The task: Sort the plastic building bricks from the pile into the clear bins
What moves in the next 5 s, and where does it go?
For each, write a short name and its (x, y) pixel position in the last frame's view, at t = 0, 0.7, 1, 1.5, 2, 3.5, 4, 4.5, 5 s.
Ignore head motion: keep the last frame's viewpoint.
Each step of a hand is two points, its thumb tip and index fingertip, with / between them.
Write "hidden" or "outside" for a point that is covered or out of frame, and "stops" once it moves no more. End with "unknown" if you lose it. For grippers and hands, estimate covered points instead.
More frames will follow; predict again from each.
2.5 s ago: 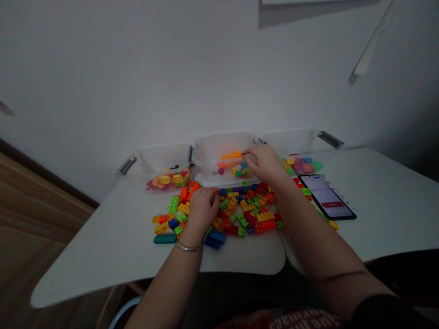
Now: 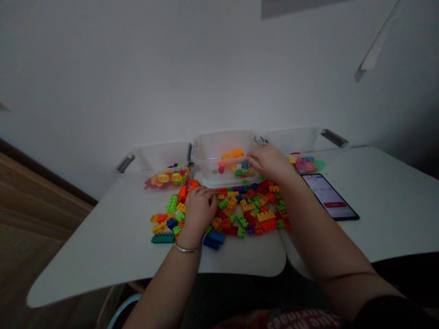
small dark blue brick: (254, 186) (254, 186) (254, 186) (254, 186) (245, 186) (246, 160) (239, 170) stops
right hand: (246, 158)/(248, 161) (244, 171)/(240, 169) (262, 186)/(255, 184) (259, 190)/(253, 184) (249, 189)/(246, 184) (248, 154)/(244, 158) (244, 158)/(243, 156) (262, 178)/(258, 178) (267, 187)/(262, 184)

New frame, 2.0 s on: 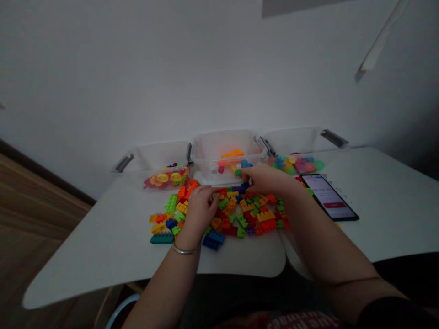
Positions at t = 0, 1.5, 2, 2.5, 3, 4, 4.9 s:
small dark blue brick: (245, 186) (247, 159) (238, 170) stops
small red brick: hidden hidden hidden (260, 188) (259, 186) (255, 146) (250, 169)
right hand: (249, 189)/(246, 184) (248, 154)/(244, 158) (244, 158)/(243, 156) (262, 178)/(258, 178) (267, 187)/(262, 184) (254, 148)/(251, 142) (247, 153)/(244, 150)

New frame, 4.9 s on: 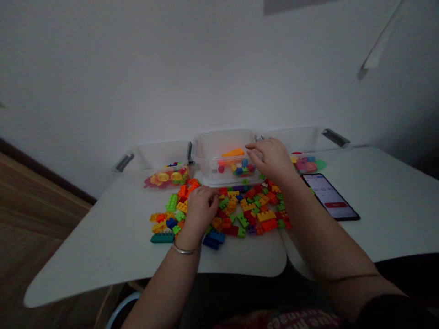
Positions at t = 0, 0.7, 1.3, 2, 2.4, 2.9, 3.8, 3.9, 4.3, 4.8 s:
small red brick: (258, 189) (257, 187) (258, 185) (262, 141) (249, 152) (251, 167) stops
right hand: (249, 152)/(246, 149) (257, 186)/(256, 185) (257, 184)/(257, 184) (261, 141)/(258, 138) (251, 150)/(253, 148) (247, 155)/(248, 160) (249, 189)/(245, 186) (250, 193)/(249, 187) (253, 198)/(250, 193) (250, 195)/(249, 192)

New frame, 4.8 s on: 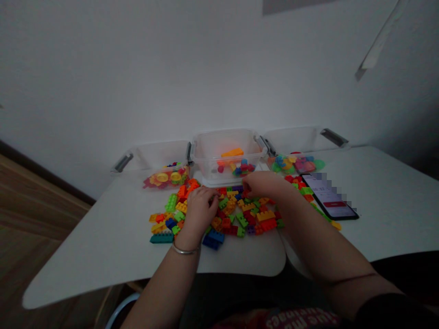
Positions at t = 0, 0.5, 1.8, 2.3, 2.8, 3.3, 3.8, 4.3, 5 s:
small orange brick: (246, 188) (251, 159) (249, 165) (249, 165) (249, 165) (249, 165) (249, 165) (249, 165) hidden
small yellow brick: hidden hidden hidden hidden (229, 197) (227, 196) (230, 187) (259, 144) (248, 157)
right hand: (249, 196)/(248, 192) (252, 162)/(248, 157) (259, 151)/(248, 145) (240, 190)/(233, 192) (227, 206)/(231, 201) (229, 204)/(230, 201) (232, 194)/(226, 190) (258, 147)/(255, 141) (249, 154)/(248, 157)

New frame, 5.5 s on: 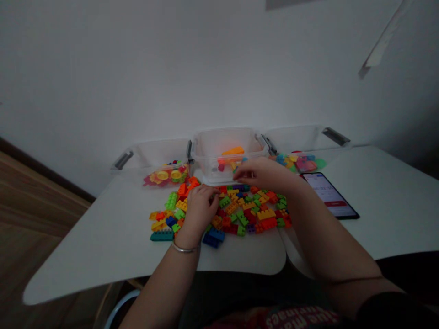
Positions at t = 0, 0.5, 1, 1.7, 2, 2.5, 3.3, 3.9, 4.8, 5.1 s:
small yellow brick: hidden (237, 196) (236, 194) (260, 142) (254, 153) (252, 160) hidden hidden hidden hidden
dark blue square brick: hidden hidden hidden (239, 194) (239, 194) (239, 194) (239, 194) (238, 191) (244, 153) (253, 144)
right hand: (240, 180)/(234, 182) (243, 198)/(240, 200) (242, 194)/(239, 197) (262, 144)/(259, 140) (257, 149)/(255, 152) (255, 150)/(255, 157) (242, 183)/(241, 184) (236, 195)/(240, 190) (251, 159)/(243, 152) (260, 147)/(252, 141)

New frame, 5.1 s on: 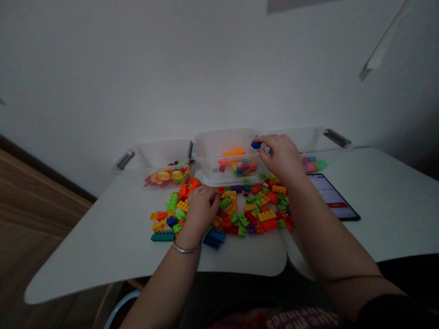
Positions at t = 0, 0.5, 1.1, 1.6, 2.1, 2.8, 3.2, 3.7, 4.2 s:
dark blue square brick: (256, 144) (246, 161) stops
yellow square brick: hidden hidden hidden hidden hidden hidden (225, 191) (221, 187) (257, 141)
left hand: (217, 196)/(221, 197) (218, 196)/(221, 196) (218, 195)/(221, 196) (218, 196)/(221, 196) (217, 196)/(221, 196) (218, 196)/(222, 196) (223, 196)/(222, 188) (220, 192)/(222, 181) (216, 193)/(222, 189)
right hand: (263, 148)/(254, 142) (246, 161)/(247, 157) (251, 152)/(246, 155) (240, 188)/(237, 188) (244, 188)/(244, 187) (237, 193)/(236, 193) (233, 190)/(232, 191) (225, 188)/(224, 186) (264, 145)/(259, 144)

